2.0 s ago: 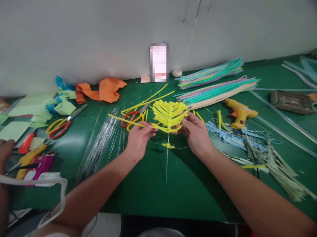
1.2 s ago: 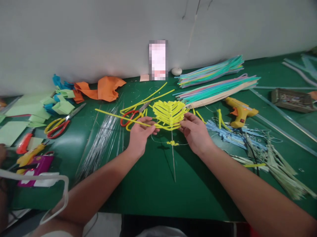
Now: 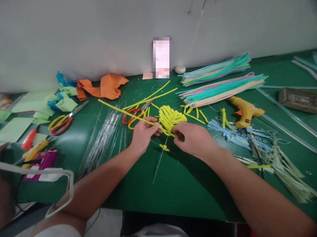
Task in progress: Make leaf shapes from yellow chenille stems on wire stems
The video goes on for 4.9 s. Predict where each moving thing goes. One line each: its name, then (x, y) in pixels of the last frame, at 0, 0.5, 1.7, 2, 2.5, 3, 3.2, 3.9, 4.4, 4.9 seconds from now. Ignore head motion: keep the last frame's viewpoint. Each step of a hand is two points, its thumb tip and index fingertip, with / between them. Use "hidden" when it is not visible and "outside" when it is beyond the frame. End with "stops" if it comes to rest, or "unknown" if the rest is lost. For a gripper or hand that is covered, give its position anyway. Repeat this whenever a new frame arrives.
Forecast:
long yellow chenille stem: (137, 118) (140, 117) (155, 127) (167, 132) (162, 131) (163, 131) (162, 131) (164, 131) (165, 131) (167, 133)
left hand: (160, 124)/(156, 121) (161, 125)/(158, 120) (172, 150)/(173, 139) (172, 149)/(172, 139) (171, 149)/(171, 140) (171, 146)/(170, 141) (171, 147)/(170, 141) (170, 144)/(172, 138) (170, 143)/(172, 138) (165, 139)/(171, 133)
right hand: (178, 136)/(176, 137) (177, 136)/(175, 137) (188, 136)/(189, 136) (200, 136)/(203, 136) (173, 131)/(173, 132) (176, 130)/(175, 133) (176, 129)/(175, 133) (185, 123)/(187, 119) (180, 125)/(182, 125) (195, 112)/(192, 108)

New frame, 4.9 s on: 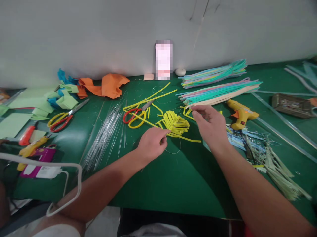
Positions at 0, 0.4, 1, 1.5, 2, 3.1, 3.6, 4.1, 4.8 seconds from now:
yellow chenille leaf on wire frame: (174, 124) (176, 121) (170, 99) (176, 112) (175, 116) (172, 119) (174, 117) stops
long yellow chenille stem: (167, 133) (170, 131) (171, 118) (175, 129) (175, 130) (163, 126) (127, 112) (130, 115) (132, 114)
left hand: (164, 138)/(170, 133) (164, 135)/(170, 128) (162, 119)/(159, 116) (167, 129)/(165, 125) (157, 125)/(161, 120) (150, 116)/(149, 117) (94, 105)/(97, 102) (100, 105)/(103, 102) (105, 105)/(107, 101)
right hand: (194, 112)/(191, 109) (203, 108)/(199, 105) (191, 116)/(177, 122) (179, 134)/(177, 137) (180, 129)/(181, 134) (180, 126)/(182, 130) (183, 122)/(182, 124) stops

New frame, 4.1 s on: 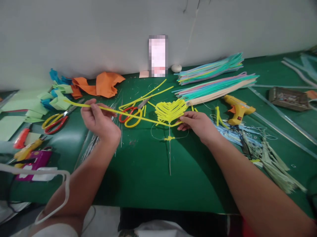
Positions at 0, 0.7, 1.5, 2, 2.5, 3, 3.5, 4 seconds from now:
yellow chenille leaf on wire frame: (170, 114) (170, 114) (169, 113) (163, 115) stops
long yellow chenille stem: (125, 114) (127, 114) (138, 118) (132, 129) (131, 126) (128, 127) (130, 125) (134, 123)
left hand: (92, 106)/(95, 102) (98, 105)/(100, 101) (139, 111)/(138, 110) (161, 125)/(163, 123) (161, 127)/(162, 123) (160, 125)/(161, 122) (160, 124)/(162, 121) (159, 124)/(161, 116)
right hand: (178, 119)/(178, 120) (178, 119)/(178, 120) (177, 116)/(177, 117) (173, 120)/(172, 120) (172, 121)/(173, 117) (171, 123)/(174, 109) (171, 123)/(174, 109) (172, 123)/(171, 121)

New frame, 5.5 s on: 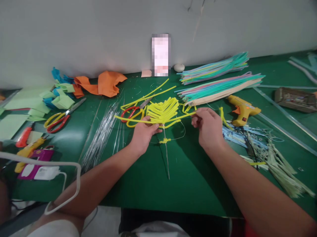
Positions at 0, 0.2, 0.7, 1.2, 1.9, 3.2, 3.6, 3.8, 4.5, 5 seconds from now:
yellow chenille leaf on wire frame: (163, 114) (163, 113) (164, 114) (167, 117) (166, 116) (171, 120) (170, 121) (169, 122) (171, 121) (172, 121)
long yellow chenille stem: (158, 123) (166, 122) (167, 122) (167, 123) (168, 128) (166, 130) (171, 134) (172, 138) (164, 131) (166, 131)
left hand: (160, 124)/(154, 115) (159, 124)/(153, 115) (156, 120)/(157, 120) (160, 129)/(162, 127) (160, 134)/(163, 132) (159, 139)/(167, 125) (163, 149)/(170, 140) (166, 159)/(178, 151) (162, 133)/(164, 126) (163, 129)/(167, 126)
right hand: (197, 113)/(198, 113) (210, 105)/(211, 109) (180, 117)/(178, 118) (176, 121)/(172, 124) (169, 127)/(161, 123) (167, 129)/(170, 137) (167, 131)/(166, 136) (169, 127)/(169, 134) (166, 132)/(166, 137) (169, 135)/(165, 138)

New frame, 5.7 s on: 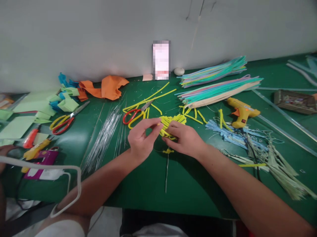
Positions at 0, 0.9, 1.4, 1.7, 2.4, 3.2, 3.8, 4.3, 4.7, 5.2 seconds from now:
long yellow chenille stem: (165, 132) (163, 130) (165, 130) (164, 127) (164, 129) (163, 129) (163, 126) (163, 126) (162, 126) (166, 128)
left hand: (161, 127)/(162, 121) (158, 120)/(157, 119) (170, 137)/(168, 130) (167, 133)/(167, 133) (167, 133)/(167, 134) (166, 133)/(167, 133) (165, 131)/(167, 131) (165, 131)/(166, 127) (164, 131)/(166, 130) (166, 132)/(170, 132)

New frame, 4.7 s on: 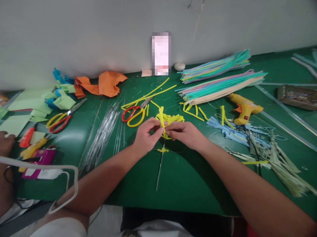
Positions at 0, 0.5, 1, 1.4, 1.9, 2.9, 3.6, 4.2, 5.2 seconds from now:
long yellow chenille stem: (162, 124) (166, 125) (168, 131) (168, 131) (166, 129) (169, 126) (170, 130) (169, 134) (169, 127)
left hand: (165, 128)/(167, 128) (167, 130)/(171, 129) (160, 123)/(162, 125) (156, 119)/(157, 122) (152, 115)/(153, 117) (160, 124)/(158, 113) (163, 127)/(161, 117) (165, 130)/(164, 119) (158, 120)/(155, 114)
right hand: (166, 133)/(163, 134) (165, 134)/(165, 134) (170, 134)/(168, 133) (172, 133)/(169, 132) (175, 132)/(171, 131) (175, 125)/(172, 125) (174, 125)/(169, 123) (167, 132)/(159, 123) (171, 123)/(177, 105)

